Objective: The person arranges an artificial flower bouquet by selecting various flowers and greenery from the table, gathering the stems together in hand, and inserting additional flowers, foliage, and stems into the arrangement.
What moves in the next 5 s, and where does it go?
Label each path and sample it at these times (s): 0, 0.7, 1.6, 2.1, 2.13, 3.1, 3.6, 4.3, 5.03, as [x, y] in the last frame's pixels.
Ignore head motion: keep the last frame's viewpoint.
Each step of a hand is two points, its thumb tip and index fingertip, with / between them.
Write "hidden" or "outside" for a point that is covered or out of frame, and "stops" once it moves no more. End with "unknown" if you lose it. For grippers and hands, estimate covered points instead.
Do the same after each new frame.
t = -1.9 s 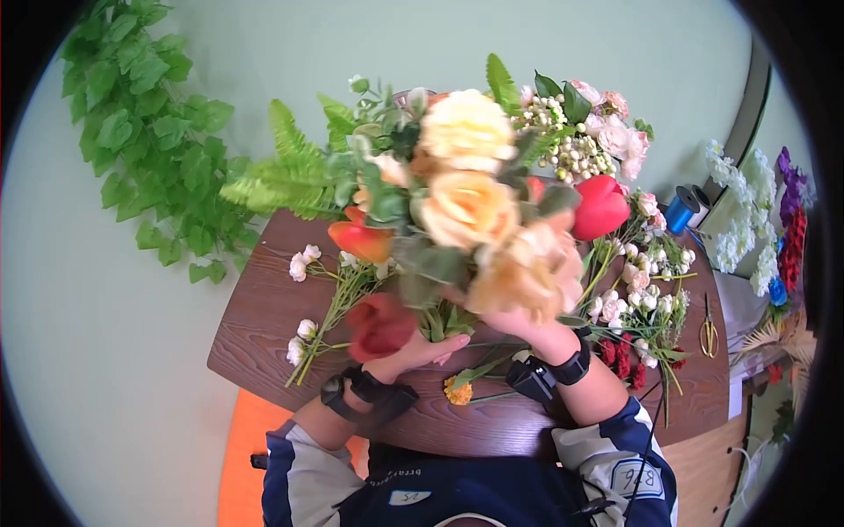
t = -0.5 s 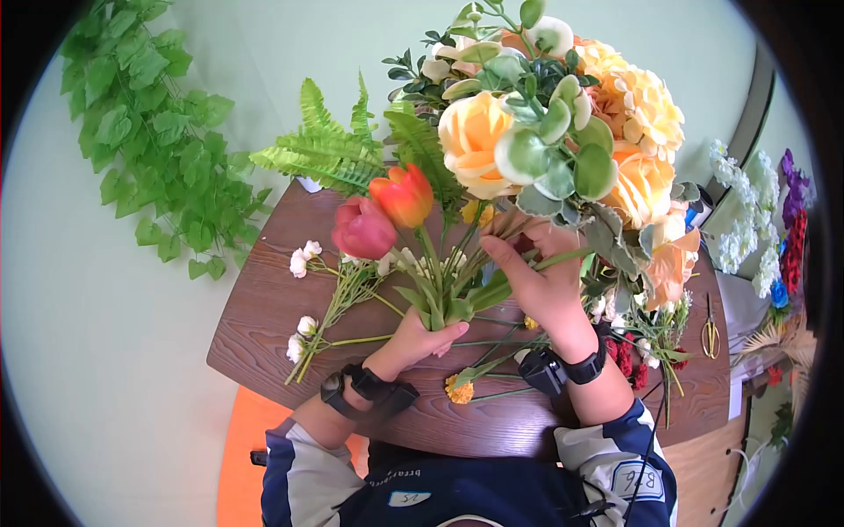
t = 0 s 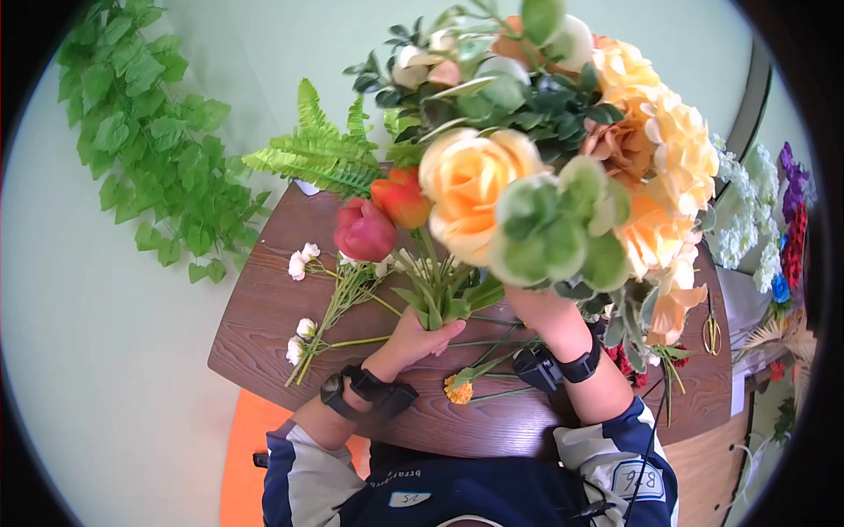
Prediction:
bouquet of peach roses, tulips and ferns: [514, 178] [516, 174] [490, 175] [478, 184] [473, 187] [458, 204] [450, 225] [457, 205] [455, 220]
left hand: [463, 323]/[455, 325] [460, 324]/[457, 314] [462, 324]/[456, 311] [465, 346]/[463, 317] [465, 346]/[463, 316] [462, 340]/[457, 327] [466, 339]/[462, 328] [465, 342]/[461, 330] [460, 347]/[460, 306]
right hand: [493, 265]/[492, 241] [490, 251]/[495, 228] [478, 263]/[478, 244] [478, 272]/[476, 247] [479, 273]/[476, 254] [490, 278]/[495, 252] [491, 286]/[490, 252] [479, 276]/[480, 252] [502, 301]/[494, 275]

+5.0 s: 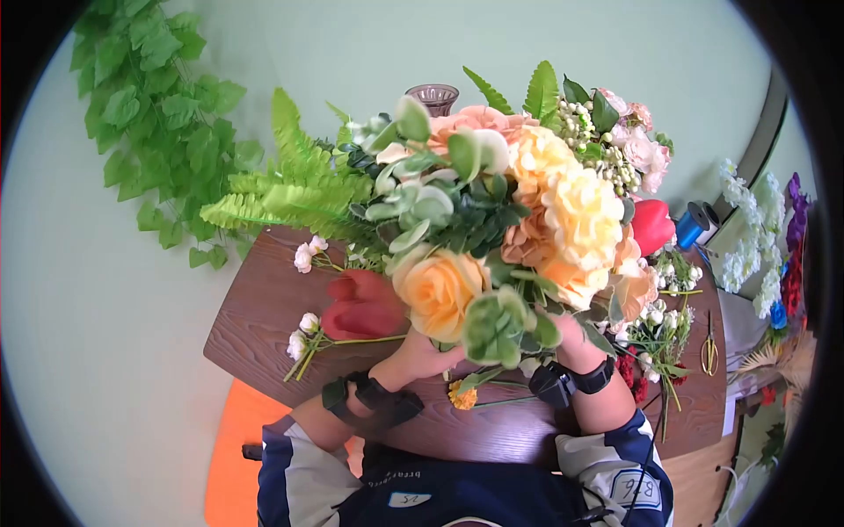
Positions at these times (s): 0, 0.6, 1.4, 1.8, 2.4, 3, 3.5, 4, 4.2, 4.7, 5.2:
bouquet of peach roses, tulips and ferns: [475, 224] [469, 247] [423, 269] [407, 253] [456, 236] [416, 259] [417, 255] [447, 242] [453, 243] [410, 223] [470, 259]
left hand: [470, 352]/[473, 312] [449, 330]/[465, 314] [415, 311]/[431, 283] [453, 317]/[457, 286] [478, 333]/[476, 321] [449, 360]/[446, 346] [456, 346]/[453, 332] [470, 342]/[464, 327] [469, 344]/[463, 327] [459, 335]/[457, 318] [466, 320]/[464, 293]
right hand: [516, 310]/[509, 283] [523, 304]/[510, 279] [535, 313]/[520, 271] [605, 213]/[600, 180] [587, 213]/[604, 198] [615, 215]/[606, 186] [584, 222]/[592, 160] [546, 253]/[571, 202] [540, 264]/[557, 218] [667, 202]/[638, 181] [534, 404]/[534, 305]

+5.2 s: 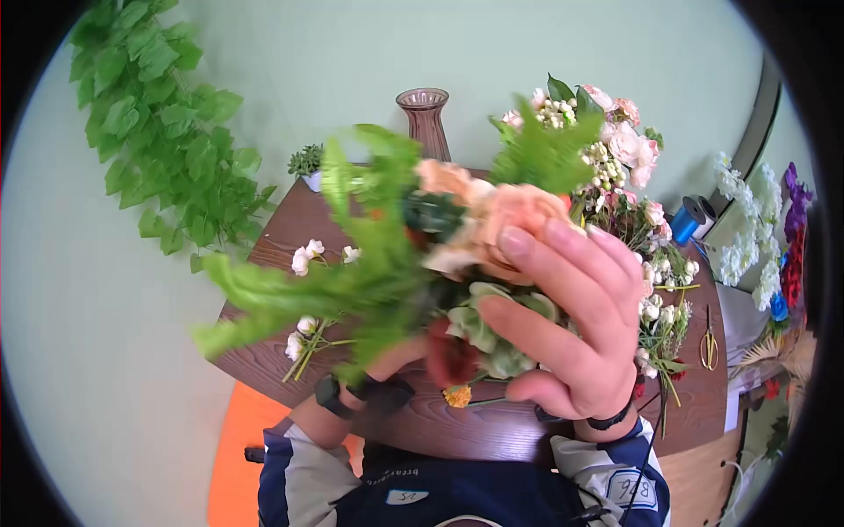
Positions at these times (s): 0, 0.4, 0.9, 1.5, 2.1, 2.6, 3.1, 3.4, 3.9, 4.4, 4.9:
bouquet of peach roses, tulips and ferns: [455, 257] [467, 248] [472, 252] [498, 273] [502, 268] [489, 260] [482, 255] [489, 267] [498, 270] [515, 268] [513, 266]
left hand: [458, 319]/[455, 292] [461, 327]/[457, 302] [455, 324]/[457, 294] [455, 331]/[455, 306] [445, 326]/[450, 302] [452, 330]/[456, 300] [428, 342]/[431, 314] [449, 320]/[452, 292] [452, 325]/[453, 299] [437, 321]/[440, 294] [447, 328]/[442, 301]
right hand: [508, 393]/[508, 297] [530, 321]/[539, 253] [527, 312]/[523, 272] [545, 311]/[528, 269] [505, 278]/[492, 232] [520, 295]/[529, 268] [509, 307]/[509, 286] [530, 312]/[518, 280] [485, 310]/[518, 254] [511, 283]/[536, 245] [501, 294]/[512, 232]

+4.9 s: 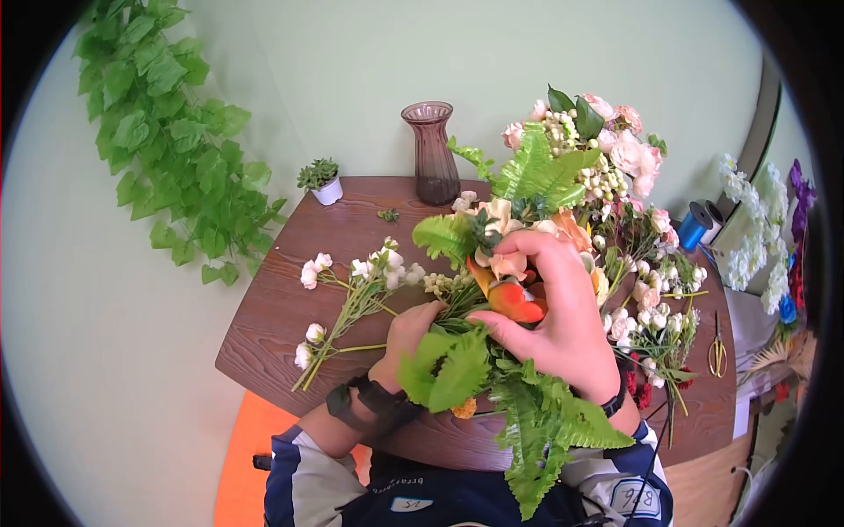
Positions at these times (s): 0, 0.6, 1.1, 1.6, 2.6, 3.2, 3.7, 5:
bouquet of peach roses, tulips and ferns: [514, 279] [514, 285] [509, 285] [499, 274] [493, 258] [483, 264] [481, 271] [479, 258]
left hand: [452, 340]/[447, 314] [448, 336]/[446, 309] [447, 333]/[445, 308] [455, 332]/[455, 310] [460, 333]/[456, 306] [473, 339]/[477, 310] [467, 330]/[466, 304] [463, 327]/[457, 301]
right hand: [499, 308]/[508, 248] [494, 321]/[503, 226] [491, 339]/[477, 249] [519, 315]/[508, 261] [506, 290]/[527, 241] [504, 368]/[506, 235] [525, 321]/[522, 255] [605, 300]/[559, 252]

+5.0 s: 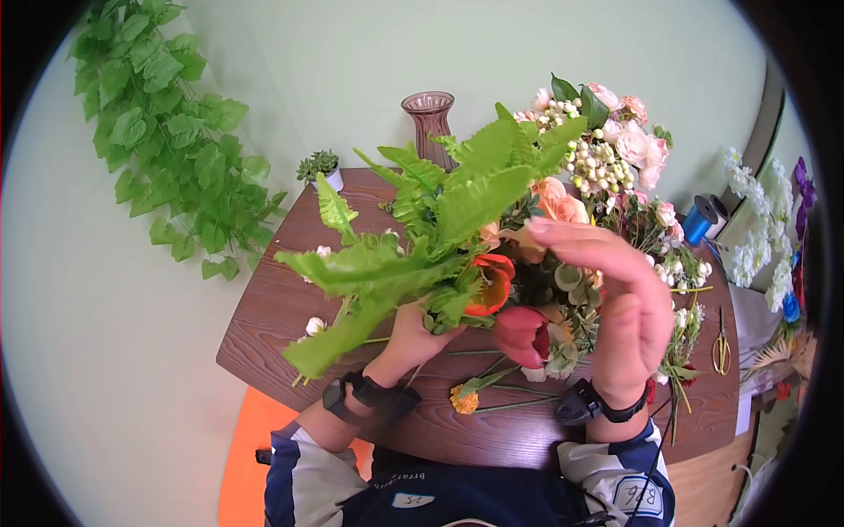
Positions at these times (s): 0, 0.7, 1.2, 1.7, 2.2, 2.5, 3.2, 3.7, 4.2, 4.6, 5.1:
bouquet of peach roses, tulips and ferns: [481, 250] [401, 207] [369, 205] [392, 246] [385, 289] [414, 278] [395, 213] [385, 213] [424, 233] [441, 235] [457, 252]
left hand: [465, 321]/[458, 295] [445, 309]/[439, 304] [434, 317]/[436, 315] [442, 348]/[452, 314] [424, 343]/[431, 316] [416, 327]/[423, 305] [438, 303]/[436, 296] [438, 301]/[432, 300] [462, 354]/[465, 340] [469, 358]/[464, 341] [457, 349]/[456, 322]
right hand: [614, 299]/[565, 246] [625, 304]/[622, 283] [613, 263]/[617, 240] [497, 313]/[522, 284] [495, 337]/[501, 304] [497, 315]/[510, 260] [486, 270]/[500, 233] [465, 300]/[481, 283] [423, 336]/[424, 309] [429, 340]/[420, 304] [462, 330]/[451, 300]

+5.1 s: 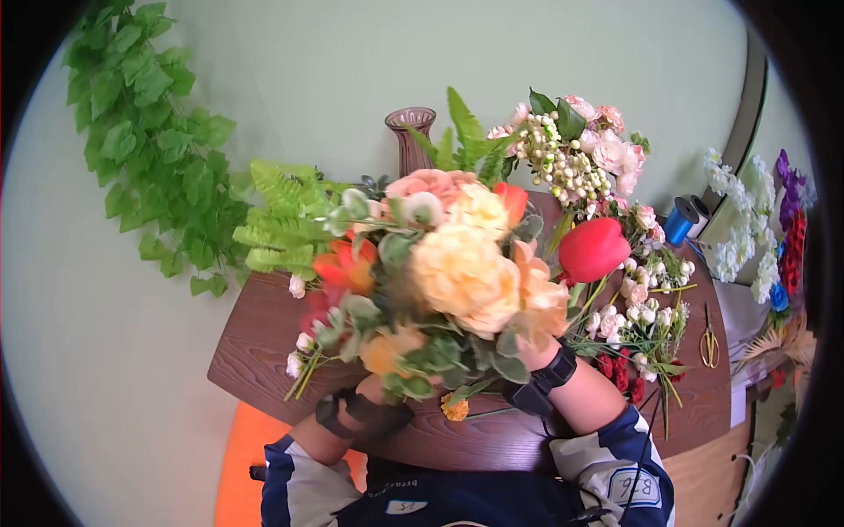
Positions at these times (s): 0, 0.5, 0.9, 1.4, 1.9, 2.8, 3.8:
bouquet of peach roses, tulips and ferns: [442, 263] [448, 255] [518, 222] [611, 6] [616, 56] [513, 157] [479, 206]
clear ribbed glass vase: [504, 243] [504, 243] [504, 243] [504, 243] [504, 243] [504, 243] [464, 307]
left hand: [445, 357]/[443, 331] [459, 367]/[459, 352] [455, 361]/[456, 308] [457, 365]/[461, 327] [458, 365]/[462, 335] [461, 360]/[463, 336] [440, 330]/[430, 302]
right hand: [450, 338]/[438, 310] [430, 314]/[421, 281] [478, 285]/[470, 245] [541, 71]/[530, 56] [540, 117]/[533, 91] [522, 222]/[521, 188] [484, 291]/[488, 261]

